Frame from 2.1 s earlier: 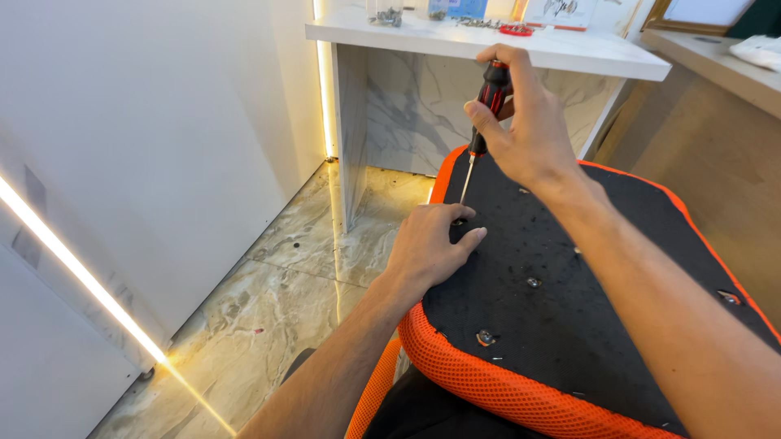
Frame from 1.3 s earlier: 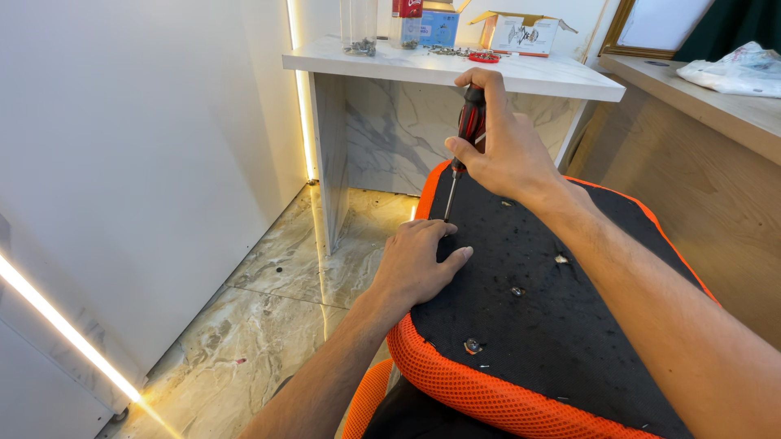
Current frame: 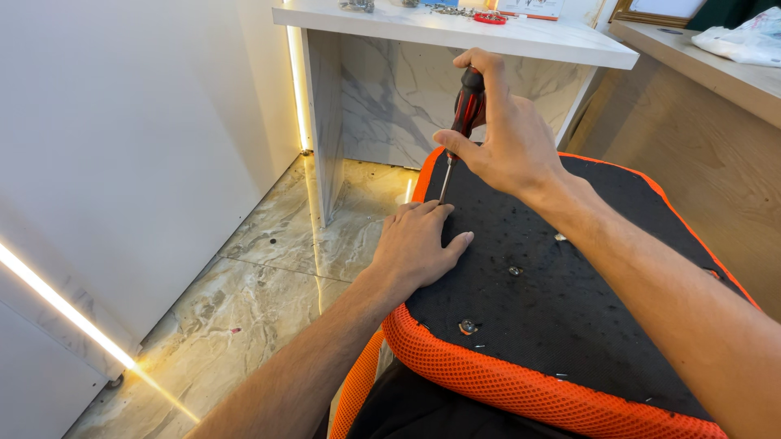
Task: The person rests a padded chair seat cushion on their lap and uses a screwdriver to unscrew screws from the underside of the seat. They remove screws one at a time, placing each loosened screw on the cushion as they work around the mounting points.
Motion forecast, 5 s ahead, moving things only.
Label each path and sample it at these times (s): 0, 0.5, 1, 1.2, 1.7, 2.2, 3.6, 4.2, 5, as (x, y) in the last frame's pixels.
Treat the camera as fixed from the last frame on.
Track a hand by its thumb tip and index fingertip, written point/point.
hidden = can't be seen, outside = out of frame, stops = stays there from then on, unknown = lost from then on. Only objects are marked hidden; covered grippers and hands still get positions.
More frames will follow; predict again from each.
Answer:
red and black screwdriver: (464, 115) (436, 123) (443, 117) (441, 116) (453, 119) (455, 121) (467, 126) (467, 133) (472, 126)
right hand: (441, 141)/(467, 70) (419, 143)/(432, 70) (426, 130)/(448, 70) (427, 134)/(430, 57) (435, 129)/(452, 58) (441, 136)/(458, 63) (447, 142)/(478, 65) (438, 151)/(480, 82) (446, 147)/(440, 145)

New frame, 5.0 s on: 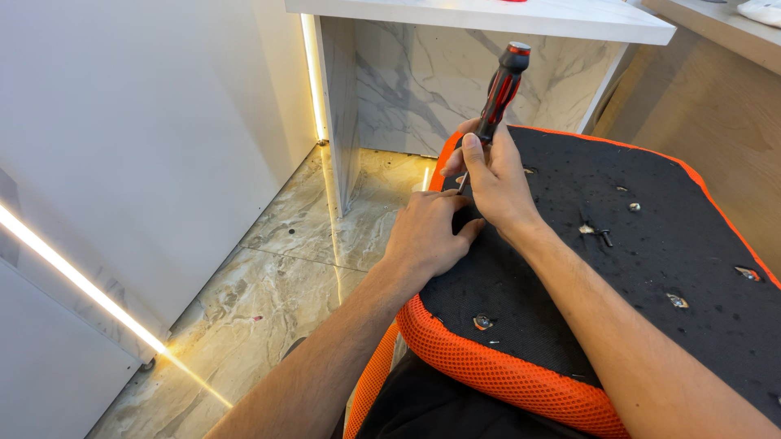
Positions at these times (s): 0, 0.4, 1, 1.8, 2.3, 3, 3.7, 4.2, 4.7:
red and black screwdriver: (494, 110) (494, 103) (505, 104) (508, 104) (494, 104) (490, 106) (516, 111) (506, 114) (503, 120)
left hand: (479, 227)/(470, 213) (484, 229)/(471, 197) (490, 234)/(472, 196) (488, 232)/(471, 190) (487, 233)/(470, 203) (488, 232)/(467, 198) (485, 233)/(467, 202) (469, 219)/(433, 185) (462, 216)/(449, 198)
right hand: (466, 132)/(459, 130) (494, 119)/(469, 121) (489, 121)/(479, 122) (488, 122)/(479, 127) (480, 124)/(474, 126) (487, 121)/(462, 120) (518, 112)/(487, 113) (530, 117)/(483, 107) (521, 114)/(485, 105)

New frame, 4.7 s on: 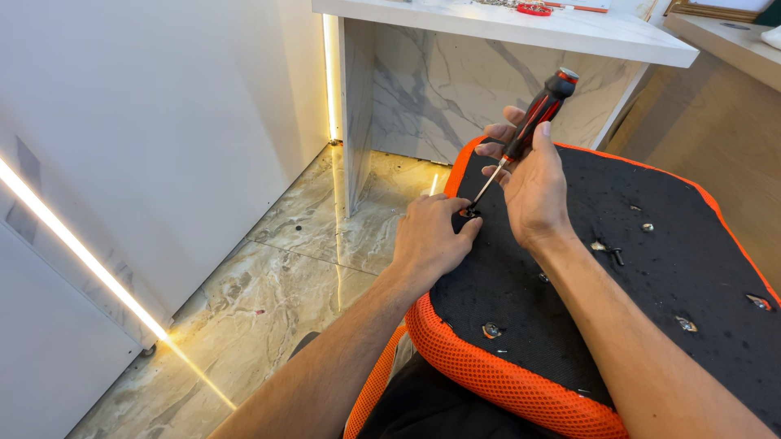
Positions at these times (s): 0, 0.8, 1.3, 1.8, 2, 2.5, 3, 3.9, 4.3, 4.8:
red and black screwdriver: (526, 130) (549, 132) (530, 128) (536, 128) (535, 126) (549, 130) (553, 130) (525, 124) (526, 119) (532, 120)
left hand: (479, 223)/(465, 204) (478, 223)/(469, 205) (481, 225)/(470, 206) (482, 224)/(470, 205) (483, 222)/(470, 204) (484, 220)/(472, 205) (483, 218)/(474, 199) (472, 217)/(463, 198) (466, 210)/(456, 203) (464, 206)/(459, 199)
right hand: (545, 125)/(509, 115) (548, 115)/(525, 129) (524, 121)/(505, 128) (525, 127)/(510, 126) (539, 131)/(516, 111) (553, 126)/(529, 116) (542, 118)/(527, 125) (531, 127)/(501, 115) (515, 108)/(500, 126) (533, 118)/(511, 118)

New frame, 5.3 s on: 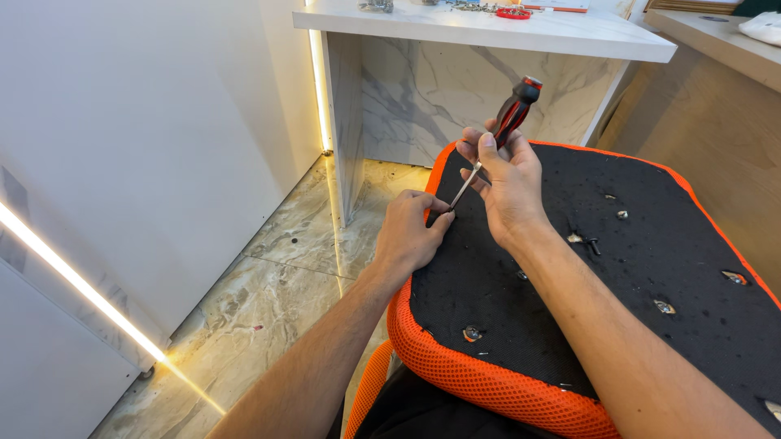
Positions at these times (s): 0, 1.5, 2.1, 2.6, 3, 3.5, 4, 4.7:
red and black screwdriver: (504, 127) (473, 128) (489, 131) stops
left hand: (451, 216)/(446, 209) (465, 200)/(457, 196) (461, 207)/(462, 202) (457, 220)/(454, 195) (442, 227)/(455, 198) (421, 224)/(442, 196) (432, 222)/(439, 195) (432, 223)/(439, 196)
right hand: (488, 135)/(487, 124) (477, 145)/(516, 79) (477, 140)/(528, 81) (483, 145)/(519, 82) (483, 139)/(516, 73) (474, 139)/(519, 78) (470, 142)/(520, 78) (477, 150)/(519, 80)

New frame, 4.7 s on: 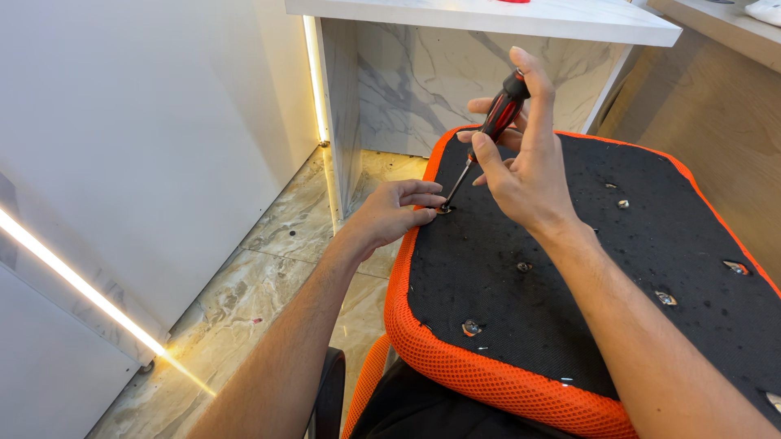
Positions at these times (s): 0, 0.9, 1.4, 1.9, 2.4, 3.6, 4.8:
red and black screwdriver: (493, 124) (501, 129) (503, 131) (504, 131) (508, 130) (512, 129) (501, 128)
left hand: (432, 215)/(438, 187) (436, 214)/(440, 184) (456, 214)/(449, 191) (459, 207)/(453, 194) (449, 209)/(449, 198) stops
right hand: (479, 140)/(522, 66) (481, 136)/(522, 70) (476, 133)/(528, 74) (490, 126)/(534, 70) (499, 131)/(540, 66) (508, 124)/(548, 61) (480, 135)/(521, 68)

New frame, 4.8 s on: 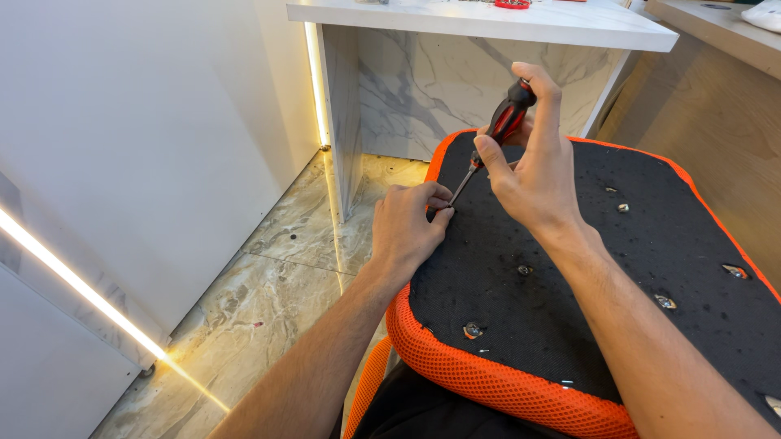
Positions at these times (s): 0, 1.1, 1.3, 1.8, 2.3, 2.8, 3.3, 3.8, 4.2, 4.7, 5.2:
red and black screwdriver: (499, 129) (499, 131) (500, 133) (511, 134) (507, 130) (509, 133) (518, 135) (512, 131) (507, 132) (517, 137) (519, 139)
left hand: (449, 211)/(448, 199) (450, 213)/(449, 200) (450, 213)/(449, 199) (448, 213)/(449, 201) (430, 212)/(436, 194) (430, 202)/(435, 187) (432, 211)/(444, 209) (434, 210)/(443, 208) (429, 210)/(441, 210) (429, 208)/(437, 204) (432, 208)/(439, 203)
right hand: (479, 136)/(519, 69) (488, 137)/(521, 74) (481, 138)/(527, 79) (506, 129)/(542, 80) (495, 132)/(535, 67) (489, 129)/(538, 72) (508, 130)/(550, 71) (502, 137)/(539, 73) (491, 146)/(532, 70) (495, 145)/(550, 87) (504, 142)/(552, 86)

